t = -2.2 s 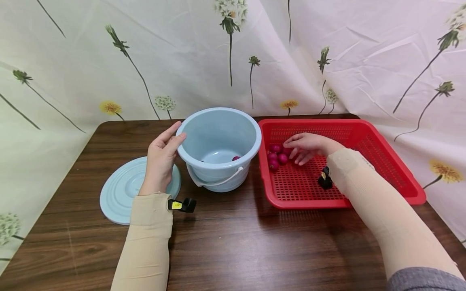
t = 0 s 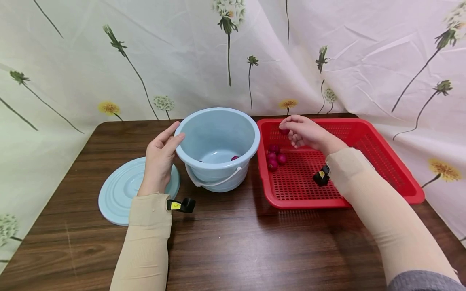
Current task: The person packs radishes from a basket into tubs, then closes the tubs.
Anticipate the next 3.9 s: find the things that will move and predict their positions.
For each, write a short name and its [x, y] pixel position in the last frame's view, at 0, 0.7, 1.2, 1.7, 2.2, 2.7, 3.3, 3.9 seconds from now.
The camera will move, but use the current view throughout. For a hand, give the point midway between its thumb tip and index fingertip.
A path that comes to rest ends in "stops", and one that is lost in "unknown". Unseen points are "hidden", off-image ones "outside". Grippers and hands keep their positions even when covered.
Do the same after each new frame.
small red radish: [285, 130] [276, 125] [269, 120] [261, 116] [252, 119] [243, 118] [236, 121] [202, 161]
right hand: [272, 126] [263, 121] [257, 119] [249, 116] [240, 114] [232, 113] [224, 118] [224, 117]

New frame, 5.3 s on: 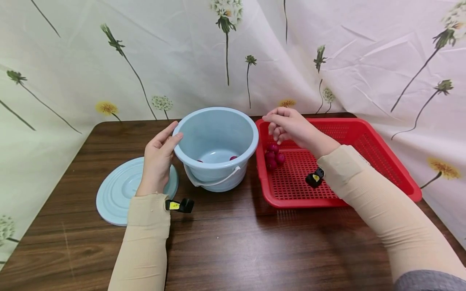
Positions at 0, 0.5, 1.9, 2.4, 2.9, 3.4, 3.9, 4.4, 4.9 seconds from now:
small red radish: [280, 158] [280, 158] [280, 158] [280, 158] [279, 157] [280, 157] [279, 155] [278, 150] [280, 142]
right hand: [255, 120] [261, 128] [267, 148] [268, 153] [267, 159] [267, 160] [268, 157] [268, 152] [270, 144]

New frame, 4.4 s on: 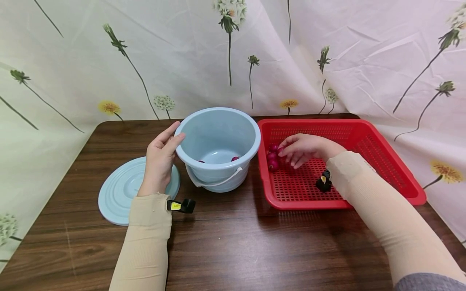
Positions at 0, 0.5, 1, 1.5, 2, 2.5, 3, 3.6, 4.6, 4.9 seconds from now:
small red radish: [281, 151] [283, 143] [284, 136] [281, 130] [272, 124] [267, 119] [258, 121] [247, 124] [232, 125] [231, 128]
right hand: [270, 153] [272, 145] [274, 137] [271, 132] [261, 125] [256, 121] [247, 122] [236, 124] [222, 126] [221, 128]

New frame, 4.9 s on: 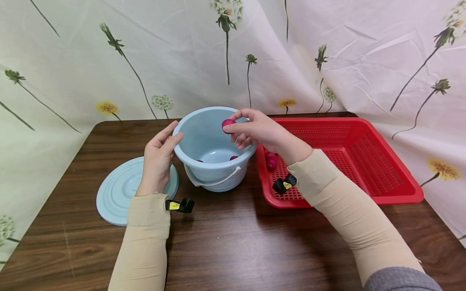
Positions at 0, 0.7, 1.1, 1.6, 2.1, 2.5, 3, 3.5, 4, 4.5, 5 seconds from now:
small red radish: [229, 126] [223, 133] [203, 158] stops
right hand: [218, 126] [216, 130] [217, 129] [232, 118] [249, 114] [259, 118] [261, 127] [263, 137] [262, 146] [261, 150] [263, 146]

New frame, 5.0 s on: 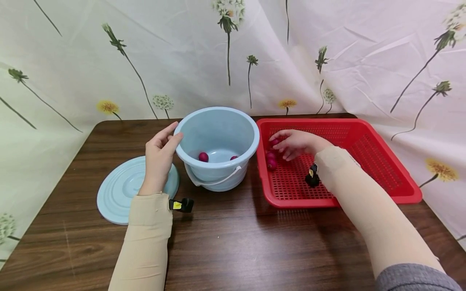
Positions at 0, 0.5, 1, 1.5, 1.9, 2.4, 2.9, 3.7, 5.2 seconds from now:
small red radish: [275, 141] [276, 135] [276, 124] [272, 117] [262, 115] [247, 120] [239, 122] [226, 154] [226, 154]
right hand: [263, 145] [263, 137] [264, 126] [260, 119] [251, 118] [235, 121] [227, 122] [235, 121] [257, 142]

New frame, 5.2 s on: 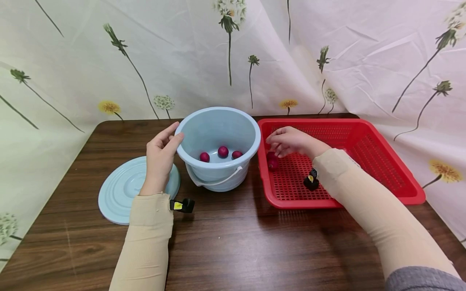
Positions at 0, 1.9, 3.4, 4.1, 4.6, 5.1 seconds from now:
small red radish: [272, 156] [272, 156] [275, 131] [268, 122] [259, 118] [248, 117]
right hand: [258, 142] [261, 158] [262, 131] [258, 121] [250, 117] [239, 117]

